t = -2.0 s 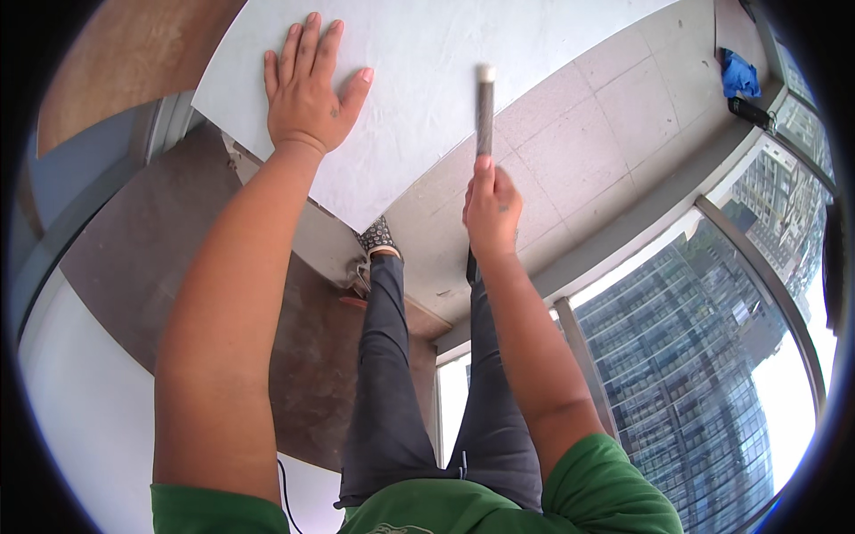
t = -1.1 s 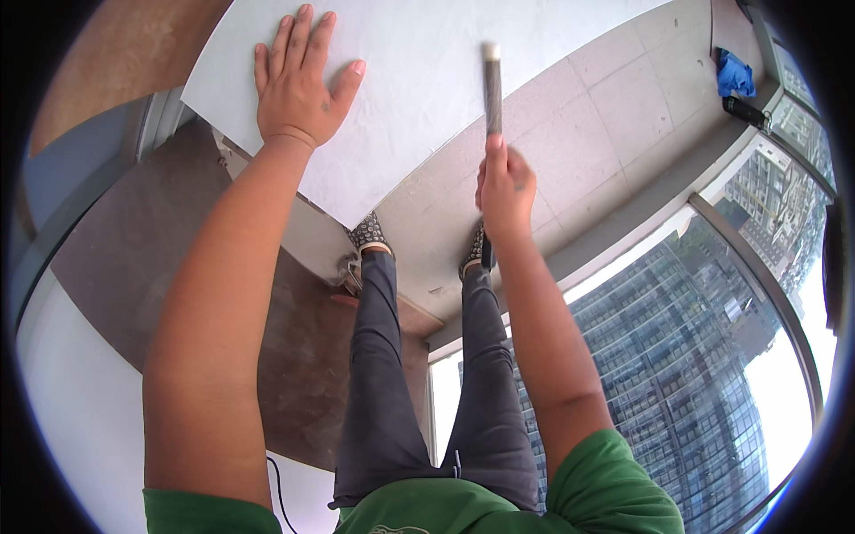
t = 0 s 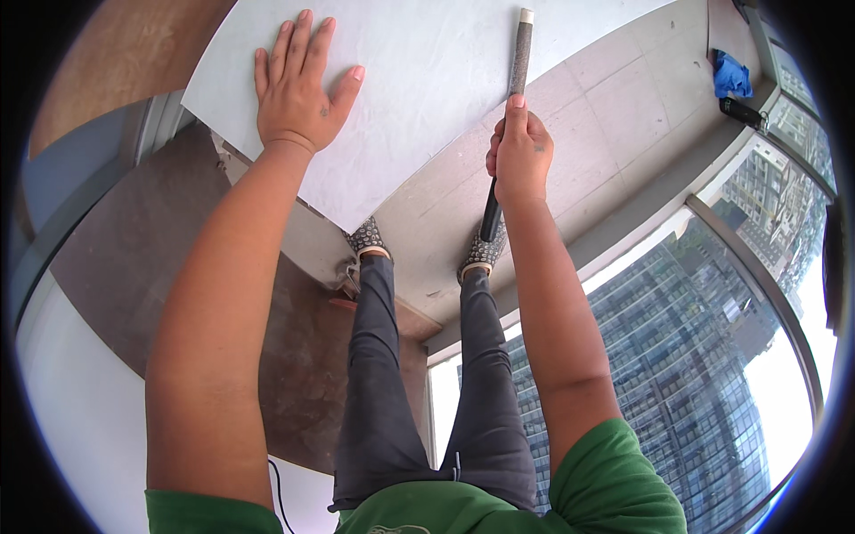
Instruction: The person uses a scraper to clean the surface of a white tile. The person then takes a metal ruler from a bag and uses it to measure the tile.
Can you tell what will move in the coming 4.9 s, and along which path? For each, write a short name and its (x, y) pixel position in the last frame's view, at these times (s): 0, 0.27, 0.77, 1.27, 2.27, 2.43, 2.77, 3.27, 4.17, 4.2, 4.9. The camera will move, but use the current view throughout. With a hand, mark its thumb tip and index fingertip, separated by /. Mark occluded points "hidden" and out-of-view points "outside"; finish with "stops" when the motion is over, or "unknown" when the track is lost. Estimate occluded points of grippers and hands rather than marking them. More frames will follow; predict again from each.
metal file with black handle: (514, 97) (503, 127) (508, 110) (459, 153) (445, 225) (449, 152) (454, 146) (444, 187) (457, 151) (465, 130) (491, 116)
right hand: (514, 104)/(494, 141) (504, 126)/(489, 160) (507, 111)/(490, 147) (456, 159)/(448, 190) (443, 227)/(438, 252) (450, 168)/(443, 202) (454, 163)/(445, 197) (443, 189)/(437, 218) (460, 147)/(449, 183) (460, 148)/(448, 182) (485, 128)/(468, 162)

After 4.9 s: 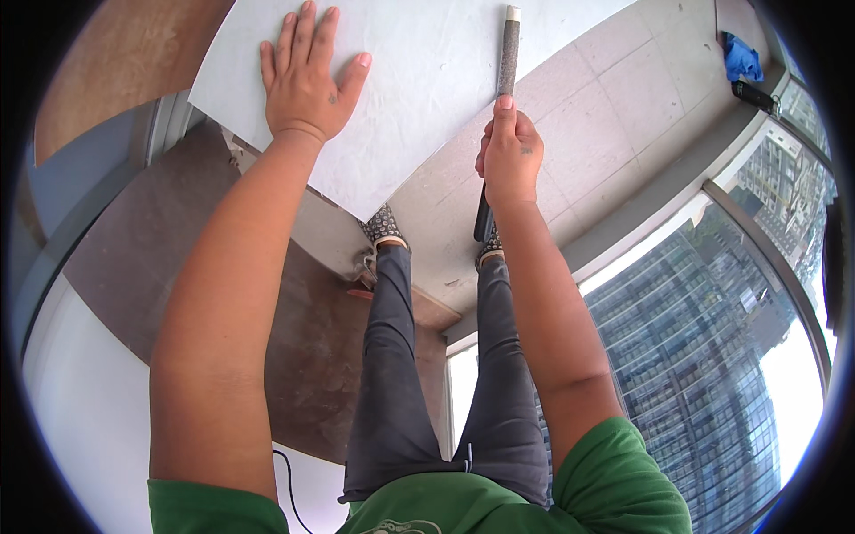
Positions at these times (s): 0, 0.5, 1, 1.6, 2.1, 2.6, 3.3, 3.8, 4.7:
metal file with black handle: (504, 97) (463, 154) (446, 212) (439, 233) (441, 173) (437, 181) (444, 171) (433, 202) (463, 133)
right hand: (498, 109)/(483, 144) (460, 154)/(455, 186) (443, 219)/(444, 241) (438, 221)/(440, 248) (439, 187)/(435, 217) (436, 185)/(433, 213) (440, 177)/(436, 205) (432, 196)/(431, 221) (456, 146)/(440, 175)

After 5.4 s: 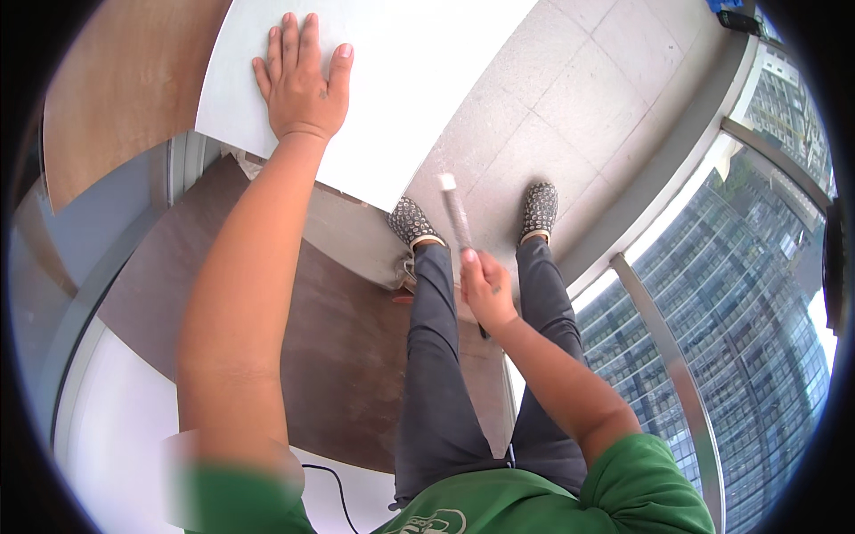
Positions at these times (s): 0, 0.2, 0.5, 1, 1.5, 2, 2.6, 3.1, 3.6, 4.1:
metal file with black handle: (465, 246) (512, 270) (510, 262) (518, 261) (536, 261) (547, 286) (549, 277) (515, 232) (555, 248) (546, 238)
left hand: (347, 51)/(311, 14) (377, 86)/(344, 32) (472, 109)/(459, 43) (520, 34)/outside (462, 244)/(450, 254) (507, 276)/(532, 241) (479, 254)/(466, 226) (501, 232)/(514, 227) (428, 298)/(399, 281) (414, 214)/(425, 229)
right hand: (467, 249)/(466, 274) (512, 268)/(500, 292) (514, 261)/(503, 286) (521, 256)/(510, 280) (528, 276)/(523, 275) (547, 308)/(544, 303) (543, 300)/(545, 299) (509, 262)/(522, 247) (540, 274)/(542, 264) (527, 268)/(530, 267)

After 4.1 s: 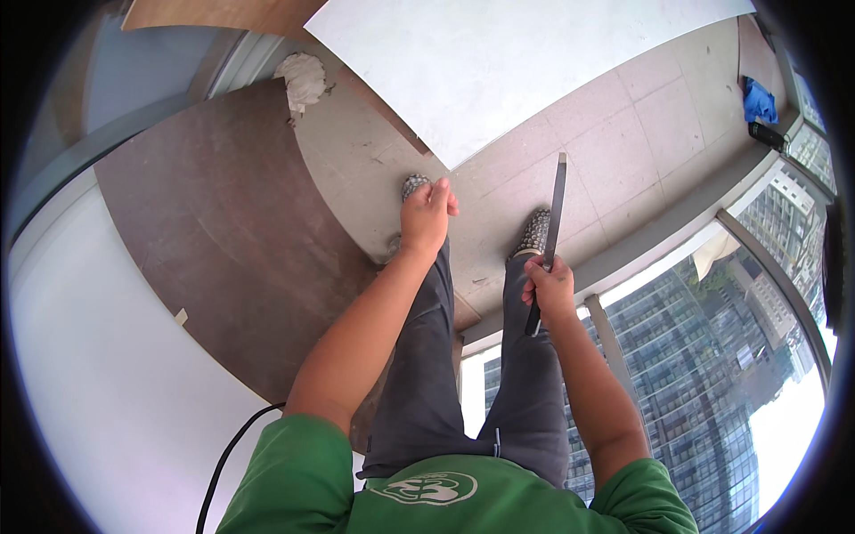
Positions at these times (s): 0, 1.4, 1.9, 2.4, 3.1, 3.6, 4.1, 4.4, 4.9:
metal file with black handle: (550, 243) (556, 255) (511, 204) (486, 223) (480, 214) (492, 159) (499, 155) (513, 132) (490, 175)
left hand: (454, 182)/(454, 201) (351, 165)/(331, 137) (433, 25)/outside (430, 19)/outside (425, 20)/outside unknown
right hand: (528, 264)/(529, 264) (537, 255)/(535, 253) (504, 216)/(503, 238) (480, 226)/(483, 252) (481, 205)/(477, 234) (488, 173)/(479, 204) (496, 167)/(479, 199) (510, 143)/(494, 180) (491, 175)/(479, 210)

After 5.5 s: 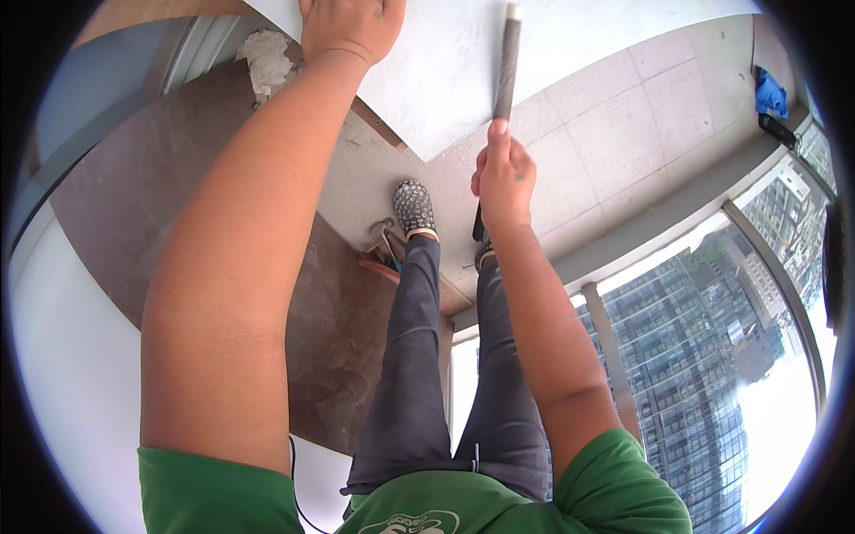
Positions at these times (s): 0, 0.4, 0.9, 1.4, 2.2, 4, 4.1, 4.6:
metal file with black handle: (500, 119) (503, 113) (476, 165) (605, 108) (513, 134) (460, 206) (463, 197) (458, 159)
right hand: (495, 134)/(478, 176) (502, 123)/(480, 168) (478, 160)/(462, 198) (604, 110)/(572, 131) (511, 135)/(500, 155) (461, 193)/(459, 219) (461, 199)/(460, 223) (458, 161)/(449, 195)

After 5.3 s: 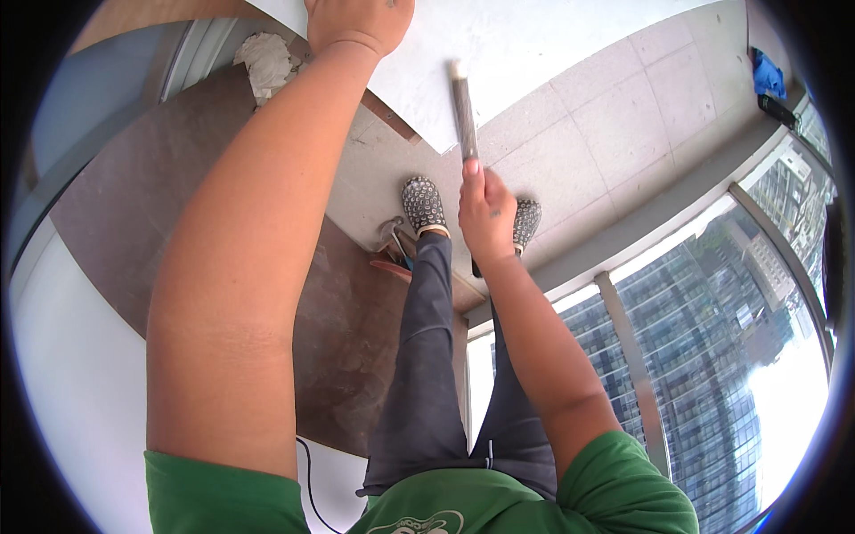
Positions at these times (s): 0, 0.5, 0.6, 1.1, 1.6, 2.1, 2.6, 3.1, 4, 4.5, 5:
metal file with black handle: (470, 159) (475, 182) (483, 180) (479, 168) (485, 145) (490, 149) (485, 171) (495, 139) (550, 222) (568, 244) (504, 199)
right hand: (470, 161)/(464, 192) (473, 185)/(472, 214) (483, 182)/(480, 212) (481, 170)/(479, 200) (484, 147)/(486, 182) (491, 157)/(492, 191) (486, 176)/(483, 206) (495, 145)/(488, 178) (539, 220)/(531, 240) (561, 233)/(553, 250) (504, 202)/(502, 229)

